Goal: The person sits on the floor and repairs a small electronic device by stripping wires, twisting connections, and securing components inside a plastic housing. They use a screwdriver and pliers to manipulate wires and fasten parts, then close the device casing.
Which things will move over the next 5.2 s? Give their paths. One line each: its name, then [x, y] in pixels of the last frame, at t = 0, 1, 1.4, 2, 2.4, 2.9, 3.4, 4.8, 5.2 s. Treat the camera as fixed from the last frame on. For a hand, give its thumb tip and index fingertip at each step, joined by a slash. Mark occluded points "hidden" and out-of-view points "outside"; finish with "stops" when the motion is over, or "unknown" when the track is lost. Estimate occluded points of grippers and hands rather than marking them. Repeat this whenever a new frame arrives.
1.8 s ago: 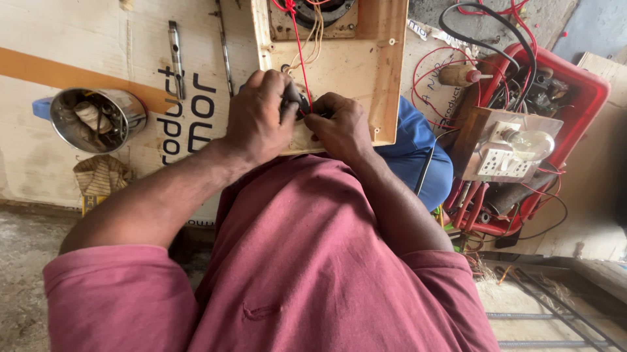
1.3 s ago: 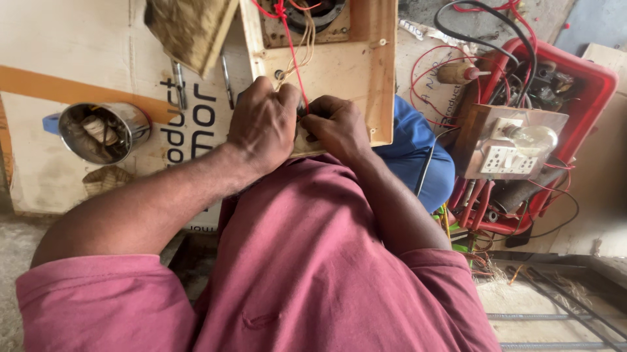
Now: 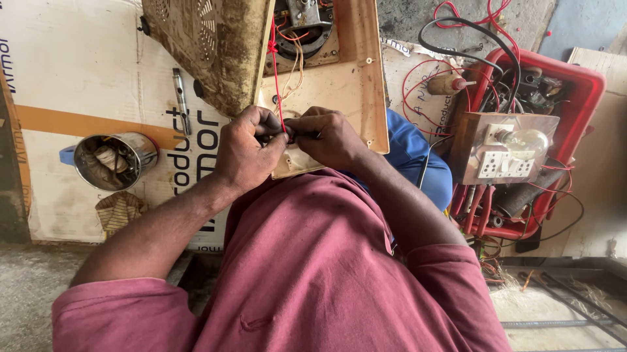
stained vented base cover: [214, 44] [214, 44] [214, 44] [214, 44] [214, 44] [214, 44] [214, 44] [214, 44] [182, 27]
black rotary switch: [288, 134] [288, 130] [284, 137] [290, 136] [291, 132] [290, 128] [295, 127] [280, 139] [278, 148]
red power cord: [277, 88] [268, 90] [258, 99] [273, 90] [286, 85] [286, 89] [290, 89] [280, 110] [280, 110]
left hand: [284, 135]/[276, 125] [289, 135]/[279, 124] [287, 127]/[273, 119] [288, 129]/[285, 118] [287, 132]/[276, 105] [280, 131]/[282, 115] [280, 127]/[286, 117] [272, 138]/[268, 129] [195, 69]/[209, 61]
right hand: [300, 141]/[287, 124] [298, 138]/[303, 134] [297, 144]/[296, 136] [305, 131]/[300, 108] [293, 114]/[293, 110] [291, 132]/[292, 129] [296, 134]/[295, 128] [316, 91]/[312, 84] outside

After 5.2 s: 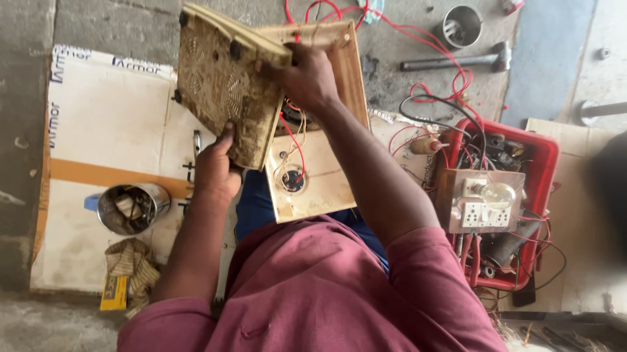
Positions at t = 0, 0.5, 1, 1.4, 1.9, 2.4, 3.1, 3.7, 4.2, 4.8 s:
cream plastic appliance housing: [315, 132] [315, 132] [313, 125] [317, 123] [319, 126] [312, 123] [314, 122] [318, 116] [314, 109] [319, 117]
stained vented base cover: [230, 88] [298, 44] [313, 115] [319, 117] [320, 118] [314, 116] [317, 117] [318, 109] [316, 104] [320, 113]
left hand: [228, 118]/[237, 113] [264, 98]/[255, 88] [300, 187]/[275, 163] [303, 187]/[267, 155] [302, 189]/[267, 152] [300, 187]/[263, 156] [297, 184]/[264, 151] [294, 169]/[274, 145] [290, 169]/[263, 132] [297, 159]/[273, 124]
right hand: [263, 69]/[280, 53] [370, 55]/[384, 16] [356, 168]/[384, 140] [357, 170]/[380, 144] [367, 167]/[388, 141] [361, 165]/[383, 139] [357, 168]/[380, 140] [400, 150]/[385, 135] [361, 171]/[380, 128] [362, 165]/[376, 129]

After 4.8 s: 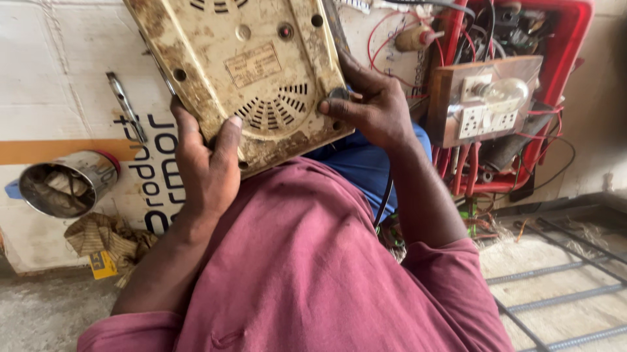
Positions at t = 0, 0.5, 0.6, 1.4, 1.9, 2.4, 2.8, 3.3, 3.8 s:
cream plastic appliance housing: [243, 54] [252, 55] [253, 54] outside outside outside outside outside outside
stained vented base cover: [243, 47] [251, 48] [253, 47] [228, 35] [204, 28] [189, 49] [189, 53] [174, 58] [171, 53]
white plug with red lead: hidden hidden hidden hidden hidden hidden [553, 145] outside [569, 150]
left hand: [235, 117]/[190, 75] [243, 111]/[211, 84] [245, 114]/[214, 87] [238, 116]/[202, 67] [227, 93]/[186, 44] [201, 105]/[158, 58] [202, 104]/[165, 55] [186, 103]/[153, 54] [174, 107]/[148, 59]
right hand: [323, 105]/[335, 48] [327, 106]/[344, 53] [330, 104]/[346, 54] [345, 126]/[355, 91] [590, 166]/[597, 164] [552, 146]/[549, 157] [562, 148]/[546, 159] outside [570, 161]/[566, 160]

